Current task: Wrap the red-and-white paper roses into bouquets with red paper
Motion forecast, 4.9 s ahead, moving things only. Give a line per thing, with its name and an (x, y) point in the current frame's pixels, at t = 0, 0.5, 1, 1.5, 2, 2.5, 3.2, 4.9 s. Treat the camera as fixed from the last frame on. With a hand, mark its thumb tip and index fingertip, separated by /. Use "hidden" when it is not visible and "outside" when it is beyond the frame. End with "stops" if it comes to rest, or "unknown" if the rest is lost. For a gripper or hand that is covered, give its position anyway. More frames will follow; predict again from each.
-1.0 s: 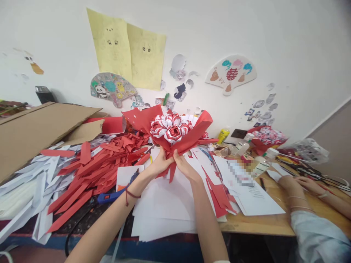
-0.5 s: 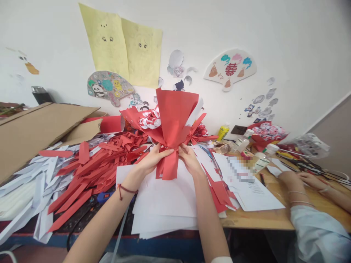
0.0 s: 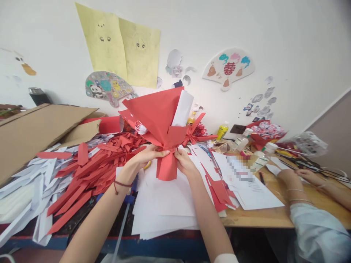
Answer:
paper rose bouquet in red and white wrapping: (165, 130) (171, 124) (169, 124) (170, 123) (172, 124) stops
left hand: (170, 154)/(172, 146) (171, 151)/(174, 142) (169, 146)/(172, 144) (173, 148)/(174, 144) (174, 145)/(176, 141) (175, 146)/(177, 145) (173, 141)/(175, 143) (175, 143)/(172, 142)
right hand: (175, 149)/(168, 150) (177, 146)/(173, 146) (174, 147)/(174, 146) (175, 148)/(174, 151) (177, 146)/(174, 146) stops

